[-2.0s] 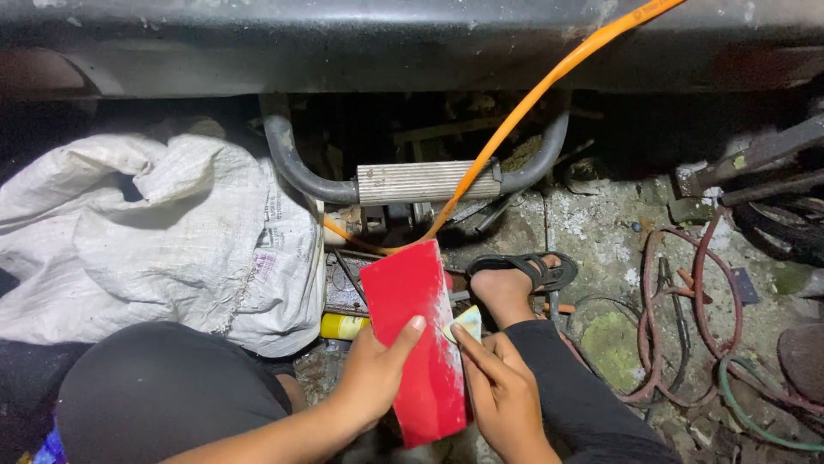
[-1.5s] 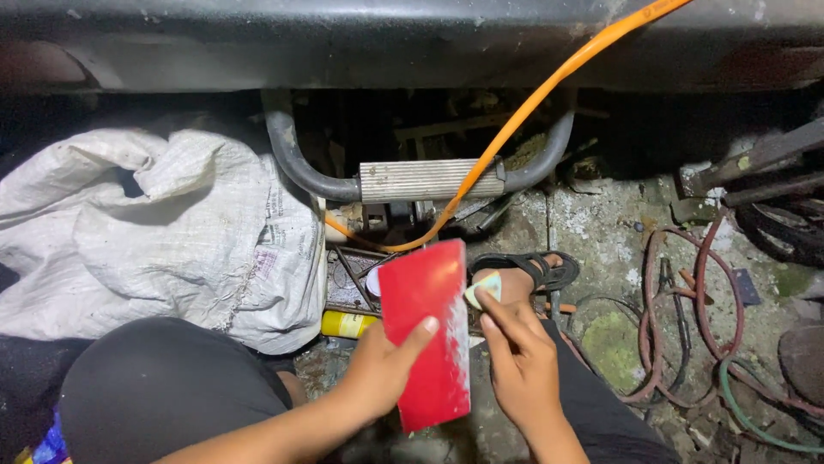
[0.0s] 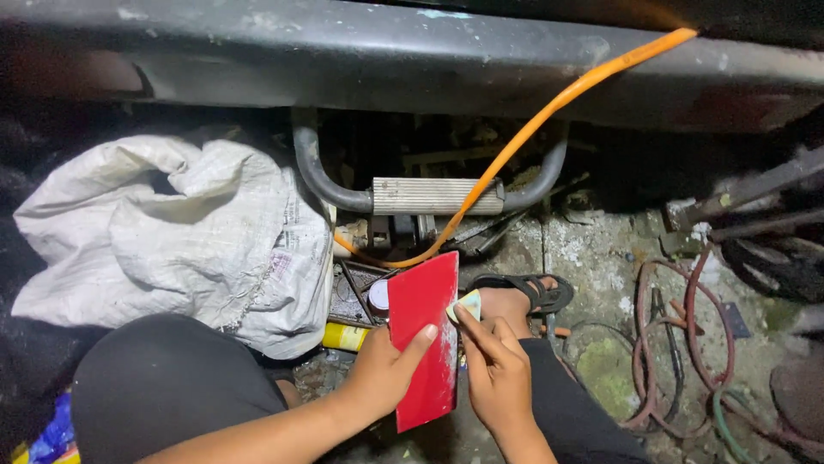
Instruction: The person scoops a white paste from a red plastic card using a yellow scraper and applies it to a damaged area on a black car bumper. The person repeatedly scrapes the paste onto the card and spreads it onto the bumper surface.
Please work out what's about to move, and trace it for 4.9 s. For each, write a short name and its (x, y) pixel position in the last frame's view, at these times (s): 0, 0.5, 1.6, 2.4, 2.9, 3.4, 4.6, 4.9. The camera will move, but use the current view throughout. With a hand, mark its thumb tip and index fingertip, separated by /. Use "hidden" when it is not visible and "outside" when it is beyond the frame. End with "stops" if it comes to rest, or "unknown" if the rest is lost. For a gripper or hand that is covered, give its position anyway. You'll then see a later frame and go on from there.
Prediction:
red plastic card: (424, 339) (438, 362) (417, 361) (432, 339) (447, 345) (461, 373) (426, 343) (432, 339)
yellow scraper: (467, 311) (497, 281) (471, 387) (478, 373) (479, 367) (488, 360) (470, 361) (472, 363)
left hand: (429, 330)/(434, 339) (447, 351)/(449, 356) (425, 338)/(436, 333) (435, 345)/(439, 354) (448, 365)/(463, 344) (437, 388)/(469, 352) (429, 336)/(436, 350) (434, 341)/(432, 362)
right hand: (468, 336)/(460, 305) (496, 309)/(491, 274) (483, 380)/(480, 396) (489, 377)/(484, 393) (489, 370)/(482, 381) (493, 373)/(485, 383) (481, 363)/(472, 376) (483, 364)/(476, 379)

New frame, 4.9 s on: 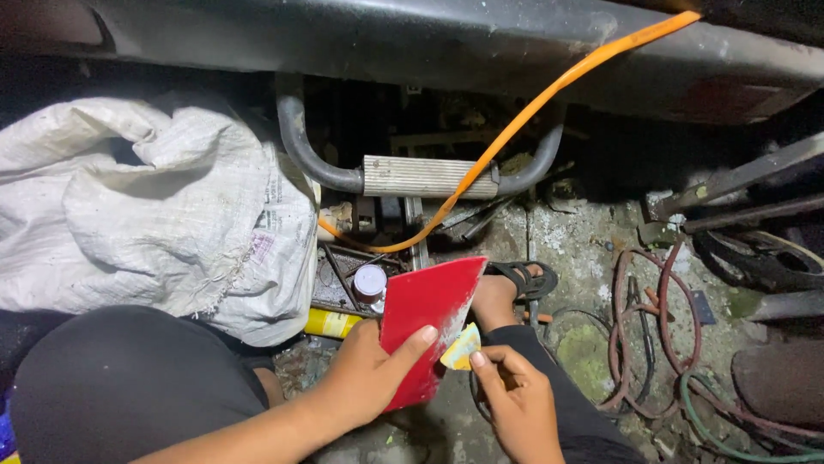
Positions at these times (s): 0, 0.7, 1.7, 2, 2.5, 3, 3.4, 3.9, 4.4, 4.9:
red plastic card: (427, 327) (414, 343) (416, 321) (419, 331) (425, 334) (439, 328) (437, 331) (417, 333) (422, 347) (418, 323)
yellow scraper: (465, 352) (494, 351) (474, 349) (469, 344) (471, 338) (474, 340) (469, 340) (494, 336) (476, 357) (478, 367)
left hand: (430, 330)/(427, 351) (417, 311)/(427, 316) (421, 317)/(427, 328) (425, 332)/(422, 355) (431, 334)/(428, 351) (443, 346)/(442, 335) (438, 350)/(436, 343) (420, 304)/(426, 304) (424, 315)/(434, 309) (422, 322)/(423, 337)
right hand: (477, 353)/(469, 368) (510, 362)/(503, 359) (489, 364)/(481, 348) (483, 356)/(477, 340) (484, 349)/(476, 336) (488, 349)/(480, 338) (483, 351)/(475, 342) (510, 358)/(504, 341) (485, 375)/(479, 355) (495, 376)/(487, 363)

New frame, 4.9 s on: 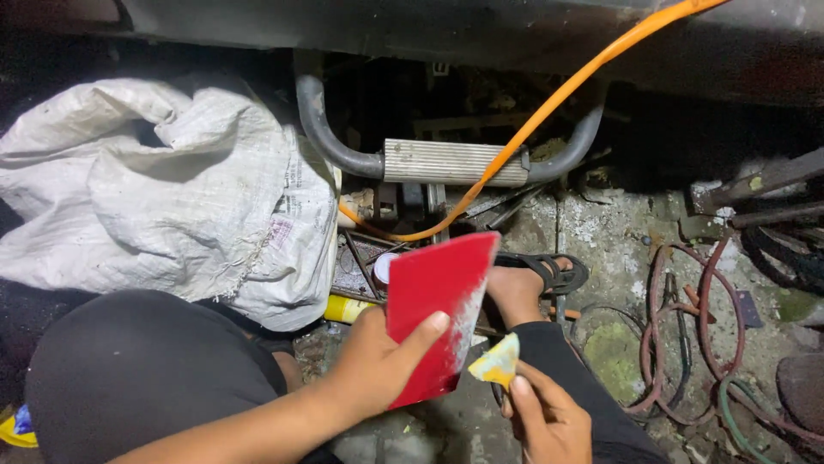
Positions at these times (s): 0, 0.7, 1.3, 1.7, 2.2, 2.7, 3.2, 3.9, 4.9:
red plastic card: (436, 318) (427, 335) (428, 338) (408, 303) (408, 305) (420, 317) (425, 324) (421, 317) (438, 315)
yellow scraper: (500, 366) (484, 353) (496, 343) (509, 379) (491, 377) (478, 361) (477, 345) (469, 337) (471, 337)
left hand: (441, 318)/(442, 333) (434, 314)/(438, 333) (433, 307)/(446, 307) (413, 288)/(428, 286) (409, 289)/(422, 282) (428, 313)/(434, 331) (431, 319)/(436, 330) (431, 330)/(432, 326) (439, 332)/(439, 340)
right hand: (518, 376)/(509, 361) (507, 377)/(493, 345) (517, 370)/(506, 346) (527, 388)/(525, 375) (507, 384)/(508, 370) (494, 365)/(490, 354) (491, 350)/(485, 338) (482, 341)/(476, 330) (483, 343)/(480, 331)

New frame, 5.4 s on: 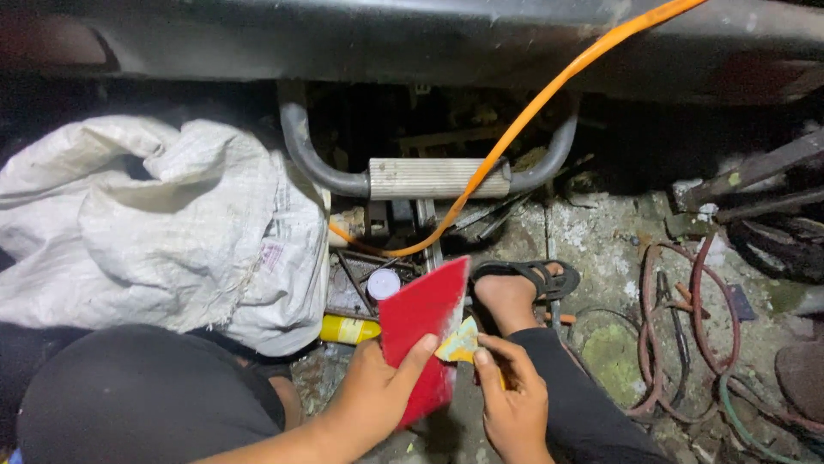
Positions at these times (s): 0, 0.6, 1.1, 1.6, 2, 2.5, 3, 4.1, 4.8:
red plastic card: (422, 335) (413, 338) (423, 354) (421, 334) (437, 328) (430, 337) (416, 334) (427, 334) (468, 358)
yellow scraper: (465, 348) (487, 362) (474, 358) (533, 353) (474, 360) (471, 345) (484, 343) stops
left hand: (430, 342)/(429, 363) (413, 311)/(424, 309) (425, 325)/(439, 322) (426, 325)/(435, 323) (442, 350)/(451, 360) (434, 354)/(448, 323) (411, 321)/(433, 321) (430, 338)/(437, 350) (457, 384)/(477, 332)
right hand: (482, 354)/(479, 341) (504, 383)/(503, 368) (494, 383)/(479, 361) (554, 368)/(545, 359) (484, 372)/(479, 358) (479, 355)/(475, 345) (499, 365)/(498, 344) (490, 358)/(492, 348) (486, 351)/(485, 345)

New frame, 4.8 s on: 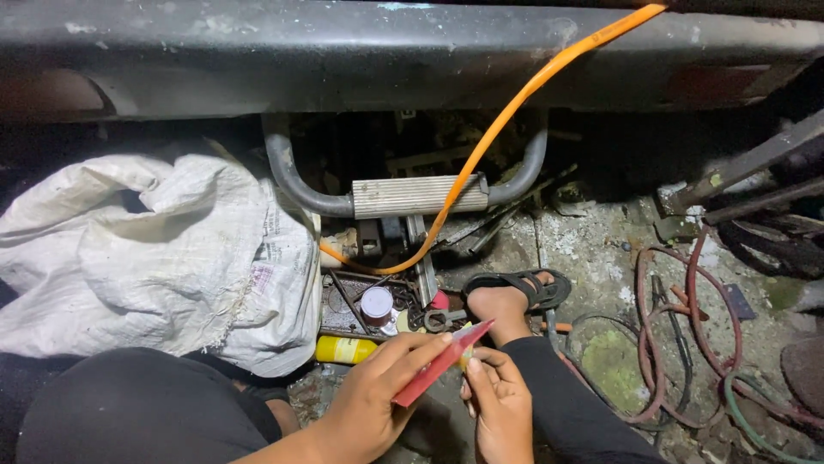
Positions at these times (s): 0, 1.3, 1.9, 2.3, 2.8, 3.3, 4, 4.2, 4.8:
red plastic card: (443, 363) (409, 363) (400, 352) (401, 347) (403, 347) (398, 342) (383, 239) (368, 139) (312, 3)
yellow scraper: (467, 357) (459, 360) (472, 358) (459, 357) (456, 351) (470, 329) (470, 240) (484, 154) outside
left hand: (432, 389)/(450, 338) (400, 329)/(416, 324) (391, 323)/(406, 318) (401, 338)/(419, 343) (406, 348)/(422, 353) (391, 323)/(411, 340) (372, 200)/(399, 200) (332, 103)/(354, 108) (310, 3)/(335, 1)
right hand: (472, 360)/(472, 355) (482, 383)/(471, 361) (486, 384)/(482, 360) (472, 384)/(467, 357) (466, 376)/(462, 349) (472, 362)/(480, 330) (480, 269)/(484, 244) (499, 177)/(491, 158) outside

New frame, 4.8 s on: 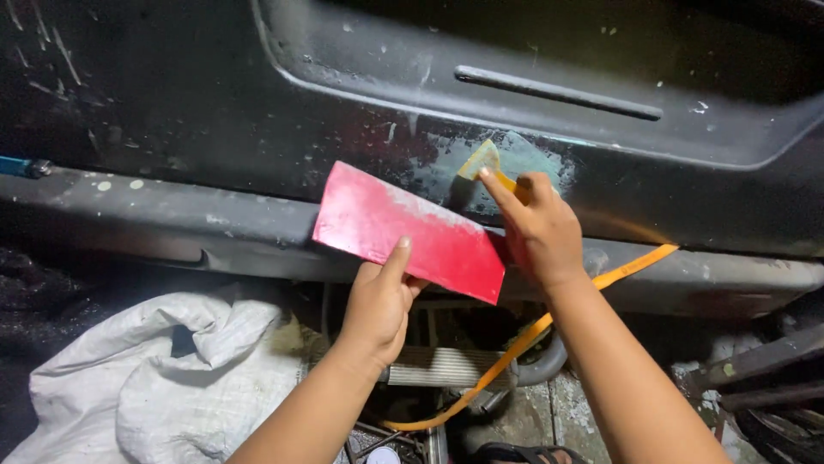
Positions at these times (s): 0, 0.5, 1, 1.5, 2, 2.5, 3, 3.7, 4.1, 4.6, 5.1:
red plastic card: (407, 235) (365, 227) (390, 256) (404, 264) (464, 155) (418, 183) (374, 291) (450, 357) (479, 456) outside outside
yellow scraper: (491, 169) (482, 195) (558, 217) (547, 203) (550, 314) (555, 430) (485, 192) (532, 397) outside outside outside
left hand: (408, 240)/(423, 231) (387, 251)/(380, 238) (395, 267)/(380, 217) (378, 277)/(424, 248) (476, 193)/(514, 170) (430, 224)/(461, 202) (370, 314)/(401, 289) (437, 373)/(449, 331) (476, 433)/(479, 444) outside outside
right hand: (511, 202)/(487, 176) (506, 231)/(480, 199) (579, 268)/(550, 219) (579, 248)/(543, 208) unknown

